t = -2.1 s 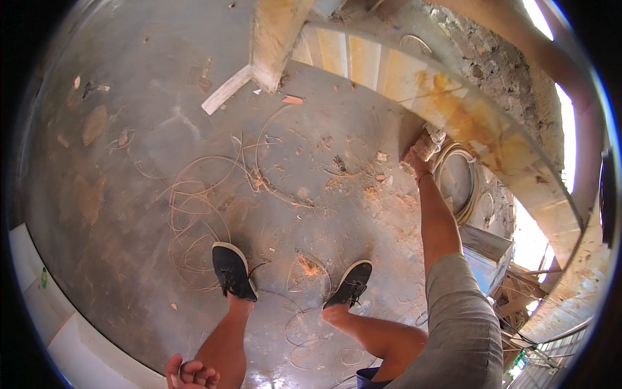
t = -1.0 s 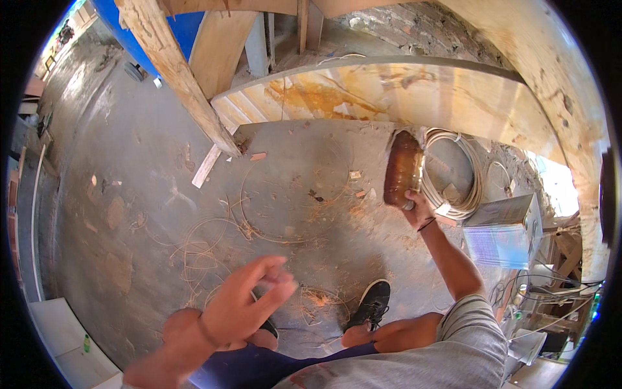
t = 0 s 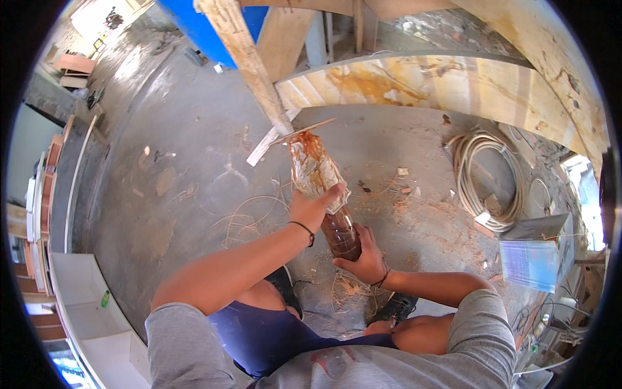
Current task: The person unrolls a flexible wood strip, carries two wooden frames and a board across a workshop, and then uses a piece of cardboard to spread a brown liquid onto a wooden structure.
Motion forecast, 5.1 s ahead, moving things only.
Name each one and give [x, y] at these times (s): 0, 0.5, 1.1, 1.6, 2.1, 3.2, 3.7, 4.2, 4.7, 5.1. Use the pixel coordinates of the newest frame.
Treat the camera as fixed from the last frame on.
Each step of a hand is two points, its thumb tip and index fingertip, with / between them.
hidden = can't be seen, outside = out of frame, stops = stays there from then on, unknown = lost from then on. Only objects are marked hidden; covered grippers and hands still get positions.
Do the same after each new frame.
plastic bottle of brown glue with a white-wrapped top: [325, 194] [314, 202] [334, 202] [341, 199] [342, 207] [315, 182] stops
white glue-stained cardboard spreader: [304, 130] [330, 151] [371, 161] [397, 163] [408, 162] [475, 161] [483, 164] [459, 180] [463, 180] [454, 164]
left hand: [340, 186]/[328, 183] [330, 204]/[301, 185] [342, 220]/[322, 190] [342, 220]/[326, 192] [347, 223]/[331, 196] [319, 201]/[307, 170] [313, 210]/[301, 175] stops
right hand: [339, 261]/[356, 224] [365, 213]/[372, 181] [394, 185]/[388, 168] [417, 176]/[416, 165] [430, 167]/[431, 163] [486, 161]/[488, 155] [493, 163]/[493, 159] [463, 179]/[465, 177] [467, 183]/[471, 181] [464, 170]/[465, 164]

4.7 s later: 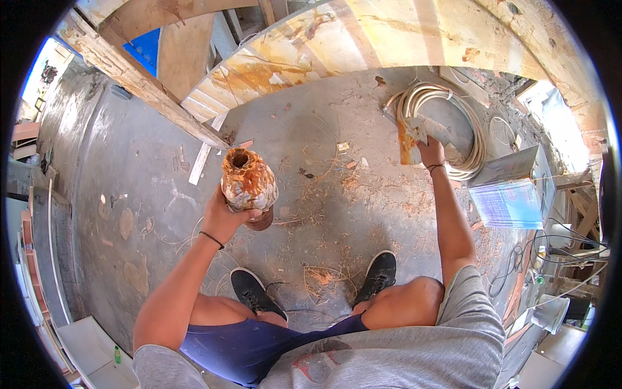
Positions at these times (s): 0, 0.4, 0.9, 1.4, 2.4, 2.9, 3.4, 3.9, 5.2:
plastic bottle of brown glue with a white-wrapped top: [250, 190] [246, 191] [242, 190] [241, 189] [227, 182] [227, 183] [228, 184] [231, 184] [235, 182]
white glue-stained cardboard spreader: [412, 139] [397, 125] [322, 89] [335, 98] [339, 133] [385, 80] [337, 121] [380, 98] [373, 120]
left hand: [256, 212]/[236, 180] [253, 214]/[234, 185] [250, 213]/[230, 184] [249, 211]/[228, 180] [238, 200]/[218, 175] [237, 201]/[215, 175] [239, 203]/[216, 176] [241, 203]/[218, 176] [245, 203]/[223, 176]
right hand: [417, 141]/[421, 137] [410, 128]/[410, 121] [322, 87]/[321, 72] [336, 111]/[332, 95] [356, 148]/[351, 132] [401, 79]/[388, 68] [358, 120]/[341, 118] [380, 112]/[370, 109] [350, 129]/[315, 118]

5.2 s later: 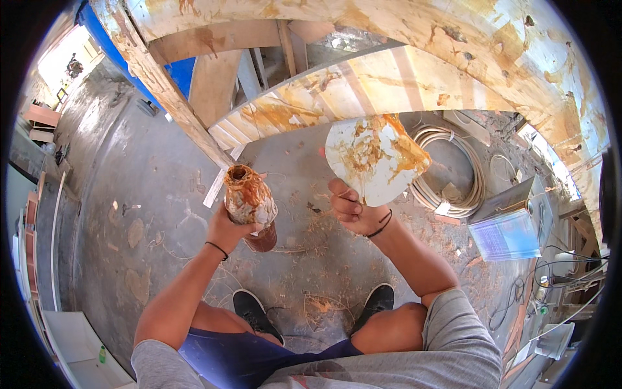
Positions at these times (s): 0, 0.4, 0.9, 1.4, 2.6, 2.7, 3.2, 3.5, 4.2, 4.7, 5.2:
plastic bottle of brown glue with a white-wrapped top: [251, 206] [253, 206] [249, 205] [251, 203] [179, 151] [123, 94] hidden hidden hidden hidden hidden
white glue-stained cardboard spreader: [375, 159] [374, 175] [395, 161] [387, 171] [397, 158] [392, 164] [378, 174] [371, 182] [365, 175] [419, 185] [476, 223]
left hand: [258, 226]/[240, 200] [259, 226]/[240, 199] [256, 224]/[235, 198] [257, 224]/[237, 197] [189, 171]/[161, 141] [114, 105]/[99, 90] unknown
right hand: [356, 165]/[327, 155] [369, 181]/[347, 169] [402, 184]/[419, 170] [395, 178]/[401, 168] [409, 175]/[413, 157] [403, 175]/[407, 158] [386, 183]/[393, 163] [380, 187]/[387, 166] [382, 187]/[384, 175] [438, 193]/[448, 177] [483, 240]/[499, 225]

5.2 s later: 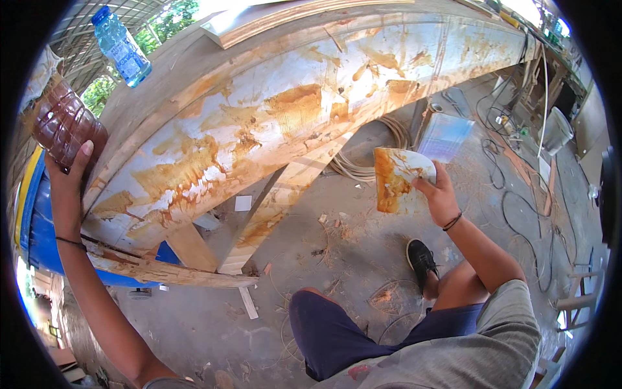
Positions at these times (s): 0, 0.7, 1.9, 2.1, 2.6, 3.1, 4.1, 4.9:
plastic bottle of brown glue with a white-wrapped top: [56, 109] [46, 124] [47, 122] [42, 121] [45, 123] [49, 120] [61, 116] [46, 78]
white glue-stained cardboard spreader: [402, 178] [360, 179] [334, 180] [342, 201] [382, 171] [402, 105] [433, 167] [482, 208]
left hand: [86, 143]/[67, 134] [94, 139]/[71, 125] [94, 139]/[74, 126] [92, 140]/[71, 126] [93, 139]/[72, 127] [93, 139]/[72, 129] [46, 156]/[52, 151] [84, 247]/[75, 263]
right hand: [414, 181]/[415, 164] [367, 179]/[377, 172] [336, 204]/[328, 176] [356, 222]/[344, 201] [393, 182]/[399, 171] [408, 112]/[408, 111] [460, 163]/[447, 158] [500, 221]/[491, 211]

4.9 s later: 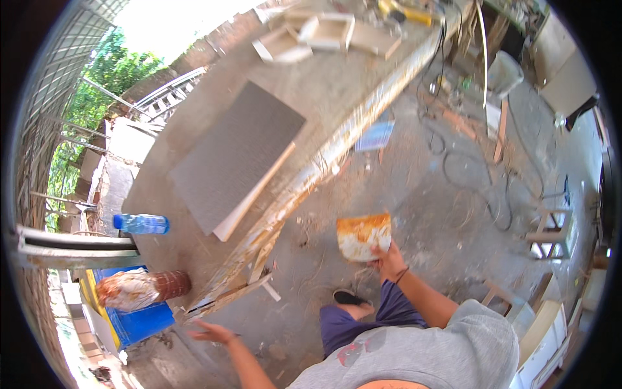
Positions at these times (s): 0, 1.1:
white glue-stained cardboard spreader: [363, 237] [211, 359]
left hand: [199, 319]/[190, 328] [226, 371]/[227, 367]
right hand: [372, 246]/[374, 233] [169, 214]/[174, 198]

